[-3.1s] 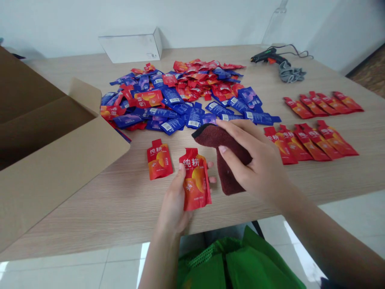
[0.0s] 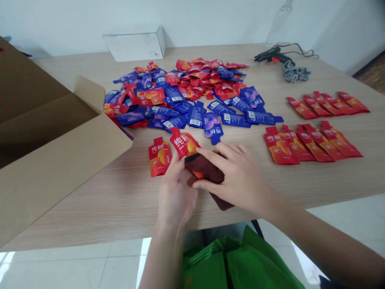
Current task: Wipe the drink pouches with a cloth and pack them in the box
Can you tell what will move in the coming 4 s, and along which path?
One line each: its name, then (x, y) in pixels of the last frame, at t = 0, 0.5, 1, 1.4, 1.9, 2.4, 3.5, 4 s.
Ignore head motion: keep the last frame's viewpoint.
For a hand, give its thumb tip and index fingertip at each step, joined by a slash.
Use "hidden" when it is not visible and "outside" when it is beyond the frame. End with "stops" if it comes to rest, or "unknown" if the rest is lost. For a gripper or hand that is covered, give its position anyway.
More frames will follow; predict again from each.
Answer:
dark maroon cloth: (209, 173) (244, 193) (225, 153) (215, 153) (214, 161) (207, 200) (210, 192) (227, 132)
red drink pouch: (188, 151) (202, 156) (192, 168) (192, 170) (191, 168) (180, 160) (179, 162) (182, 167)
left hand: (187, 154)/(190, 136) (194, 151)/(200, 143) (191, 157)/(195, 150) (190, 160)/(201, 160) (183, 153)/(196, 150) (169, 149)/(184, 140) (167, 151)/(182, 139) (172, 156)/(179, 145)
right hand: (195, 183)/(198, 151) (218, 166)/(212, 167) (214, 144)/(210, 132) (208, 141)/(204, 133) (205, 144)/(205, 136) (198, 186)/(188, 186) (206, 179)/(193, 171) (219, 119)/(219, 114)

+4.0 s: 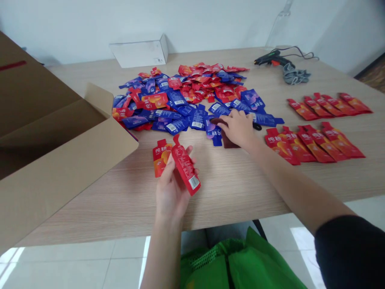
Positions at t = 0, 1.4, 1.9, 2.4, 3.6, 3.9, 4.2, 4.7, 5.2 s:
dark maroon cloth: (229, 133) (233, 128) (233, 128) (233, 128) (233, 128) (233, 128) (228, 130) (207, 154) (200, 159)
red drink pouch: (185, 166) (176, 153) (172, 159) (173, 154) stops
red drink pouch: (155, 100) (155, 100) (155, 100) (155, 100) (154, 91) (189, 165) (201, 168) (197, 165) (195, 175)
left hand: (175, 157)/(182, 146) (167, 170)/(171, 165) (168, 175)/(172, 165) (170, 183)/(177, 166) (169, 167)/(164, 151) (185, 156)/(194, 149) (185, 155)/(205, 150) (189, 155)/(197, 149) (186, 157)/(191, 151)
right hand: (220, 121)/(220, 117) (171, 142)/(169, 140) (172, 149)/(167, 136) (177, 135)/(167, 129) (165, 100)/(166, 102) (205, 153)/(199, 156) (221, 133)/(225, 118) (209, 146)/(196, 133) (203, 156)/(192, 138)

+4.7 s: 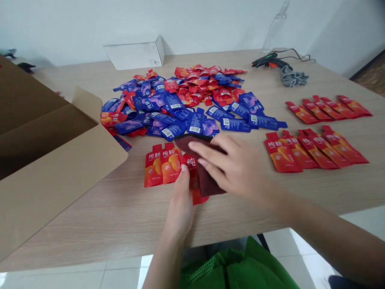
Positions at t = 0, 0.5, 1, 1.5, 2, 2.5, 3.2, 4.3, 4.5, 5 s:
dark maroon cloth: (205, 165) (198, 170) (190, 187) (189, 186) (199, 177) (209, 176) (233, 198) (208, 218) (203, 185) (205, 178)
red drink pouch: (195, 175) (192, 187) (181, 170) (177, 169) (185, 174) (186, 174) (188, 182) (175, 168) (182, 170) (183, 174)
left hand: (185, 164)/(194, 157) (182, 168)/(188, 159) (174, 160)/(187, 153) (168, 160)/(184, 150) (173, 163)/(188, 151) (172, 163)/(187, 151) (182, 172)/(181, 166) (162, 158)/(178, 147) (170, 159)/(186, 150) (171, 160)/(188, 152)
right hand: (207, 156)/(193, 142) (200, 167)/(188, 147) (192, 188)/(175, 175) (184, 179)/(174, 166) (191, 170)/(178, 160) (199, 165)/(185, 156) (218, 175)/(204, 170) (195, 202)/(181, 199) (194, 175)/(180, 167) (197, 167)/(183, 160)

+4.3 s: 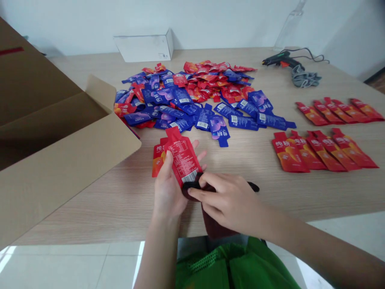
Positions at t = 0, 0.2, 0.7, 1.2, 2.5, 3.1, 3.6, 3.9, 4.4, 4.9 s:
dark maroon cloth: (214, 209) (211, 177) (214, 170) (224, 197) (238, 99) stops
red drink pouch: (183, 159) (191, 161) (192, 165) (187, 163) (206, 142) (188, 154) stops
left hand: (172, 148)/(187, 140) (180, 150)/(196, 143) (181, 152)/(197, 145) (190, 155)/(190, 144) (175, 173)/(177, 153) (178, 174)/(181, 160) (186, 180)/(197, 164) (184, 181)/(197, 164) (182, 183)/(197, 164) (187, 180)/(194, 161)
right hand: (202, 192)/(189, 189) (203, 166)/(190, 158) (207, 159)/(193, 152) (218, 179)/(206, 177) (201, 126)/(193, 121) (185, 144)/(173, 133) (185, 100)/(176, 100) (161, 116)/(162, 98) (162, 108)/(164, 96) (169, 96)/(173, 94)

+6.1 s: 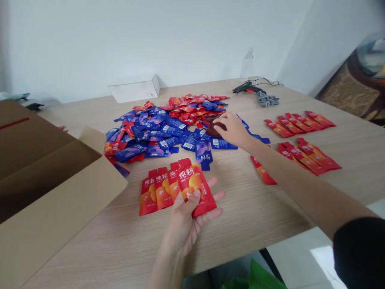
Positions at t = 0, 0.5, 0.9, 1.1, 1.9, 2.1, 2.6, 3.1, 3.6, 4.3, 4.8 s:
dark maroon cloth: (215, 128) (215, 126) (202, 138) (180, 175) (180, 213) (191, 206) (188, 212) (180, 200) (204, 204) (182, 179) (180, 183)
red drink pouch: (195, 189) (189, 184) (189, 180) (185, 180) (167, 179) (169, 190) (168, 187) (163, 187) (171, 195) (179, 199) (182, 205)
left hand: (203, 190)/(197, 176) (203, 194)/(192, 173) (203, 198)/(195, 174) (201, 207)/(198, 190) (163, 181)/(176, 166) (165, 185)/(175, 174) (162, 181)/(181, 175) (156, 183)/(172, 174) (161, 183)/(171, 176) (187, 192)/(183, 175) (188, 198)/(186, 183)
right hand: (214, 128)/(212, 125) (213, 129)/(216, 120) (205, 142)/(193, 129) (173, 204)/(172, 166) (182, 223)/(166, 213) (190, 204)/(172, 193) (188, 215)/(173, 211) (182, 207)/(167, 200) (203, 202)/(189, 194) (182, 186)/(170, 181) (185, 184)/(172, 180)

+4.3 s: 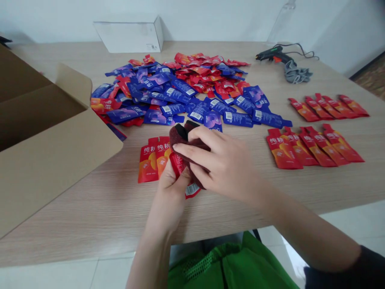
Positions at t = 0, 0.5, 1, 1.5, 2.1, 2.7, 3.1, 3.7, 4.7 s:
dark maroon cloth: (191, 149) (190, 152) (204, 152) (179, 161) (196, 167) (239, 111) (244, 114) stops
red drink pouch: (185, 171) (187, 177) (192, 176) (175, 155) (177, 156) (173, 169) (209, 156) (197, 155) (195, 157)
left hand: (195, 164)/(191, 145) (195, 171)/(193, 154) (201, 172)/(202, 166) (160, 143)/(181, 135) (163, 139)/(177, 131) (183, 168)/(178, 146) (217, 174)/(192, 143) (192, 174)/(195, 154) (203, 181)/(205, 162)
right hand: (191, 156)/(176, 149) (195, 154)/(179, 148) (206, 142)/(191, 137) (186, 175)/(168, 164) (200, 168)/(182, 157) (228, 111)/(234, 99) (203, 143)/(199, 146) (194, 141)/(184, 131) unknown

